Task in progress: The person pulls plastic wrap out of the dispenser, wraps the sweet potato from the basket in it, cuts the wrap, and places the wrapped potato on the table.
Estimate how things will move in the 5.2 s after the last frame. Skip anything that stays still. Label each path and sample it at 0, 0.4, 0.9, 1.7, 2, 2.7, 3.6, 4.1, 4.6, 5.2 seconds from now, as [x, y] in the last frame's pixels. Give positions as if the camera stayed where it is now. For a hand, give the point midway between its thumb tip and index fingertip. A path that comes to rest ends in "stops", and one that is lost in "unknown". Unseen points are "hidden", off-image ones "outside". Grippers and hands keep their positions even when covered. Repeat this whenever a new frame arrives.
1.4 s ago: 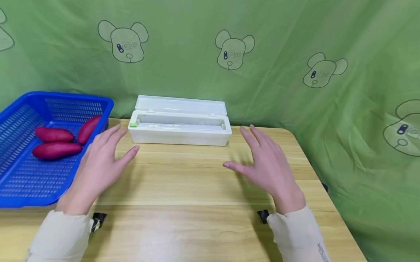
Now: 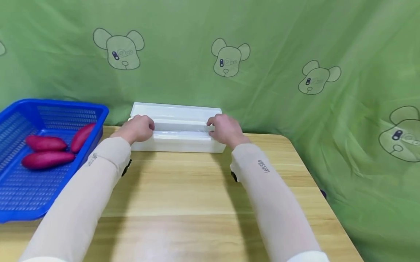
clear plastic wrap: [181, 134] [181, 133] [182, 133] [181, 130] [181, 130] [180, 127] [178, 127] [178, 126] [179, 122] [179, 121]
left hand: [163, 131] [165, 131] [168, 131] [164, 130] [161, 130] [163, 121] [156, 128] [159, 122] [157, 113] [156, 111]
right hand: [219, 130] [216, 132] [218, 125] [220, 125] [220, 125] [221, 129] [221, 127] [222, 125] [224, 118] [225, 117]

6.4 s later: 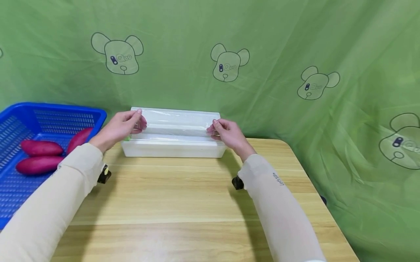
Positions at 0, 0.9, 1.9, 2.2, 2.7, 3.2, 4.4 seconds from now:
left hand: [156, 118] [155, 111] [155, 114] [153, 112] [152, 111] stops
right hand: [222, 126] [225, 117] [226, 119] [228, 120] [227, 117] [229, 113] [234, 118]

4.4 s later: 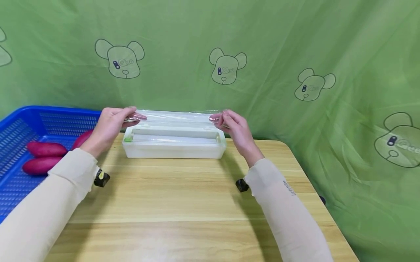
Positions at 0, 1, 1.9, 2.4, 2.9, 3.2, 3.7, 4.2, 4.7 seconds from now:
clear plastic wrap: [177, 122] [177, 123] [177, 134] [178, 149] [178, 161] [177, 165] [174, 170] [174, 173] [173, 175]
left hand: [151, 110] [151, 114] [149, 127] [149, 147] [147, 168] [147, 181] [148, 195] stops
right hand: [232, 119] [235, 123] [237, 139] [234, 160] [233, 180] [230, 188] [225, 194] [225, 198] [223, 200]

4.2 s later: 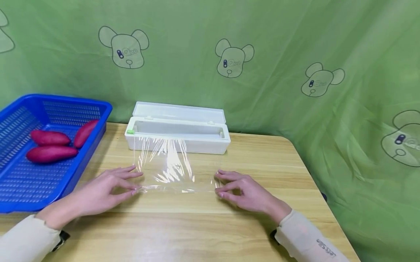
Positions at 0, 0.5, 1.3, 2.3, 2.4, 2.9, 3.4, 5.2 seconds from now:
left hand: [152, 190] [152, 187] [150, 194] [148, 196] [147, 197] [145, 196] [146, 193] unknown

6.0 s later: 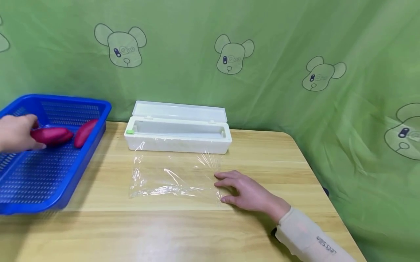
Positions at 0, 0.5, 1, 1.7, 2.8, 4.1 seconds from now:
clear plastic wrap: [176, 171] [176, 170] hidden hidden [180, 164] [179, 163]
purple sweet potato: hidden [88, 117] [168, 155] [184, 171] [181, 174] [181, 174]

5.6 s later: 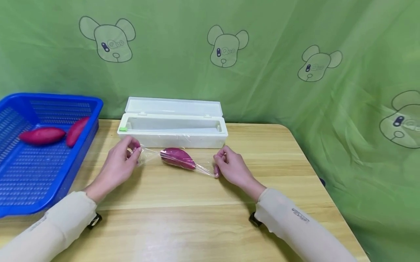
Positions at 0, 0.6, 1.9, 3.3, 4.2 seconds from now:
purple sweet potato: [178, 159] [178, 159] [178, 157] [180, 148] [180, 148]
left hand: [152, 147] [153, 145] [157, 159] [153, 145] [145, 145]
right hand: [226, 158] [224, 157] [219, 162] [222, 145] [228, 139]

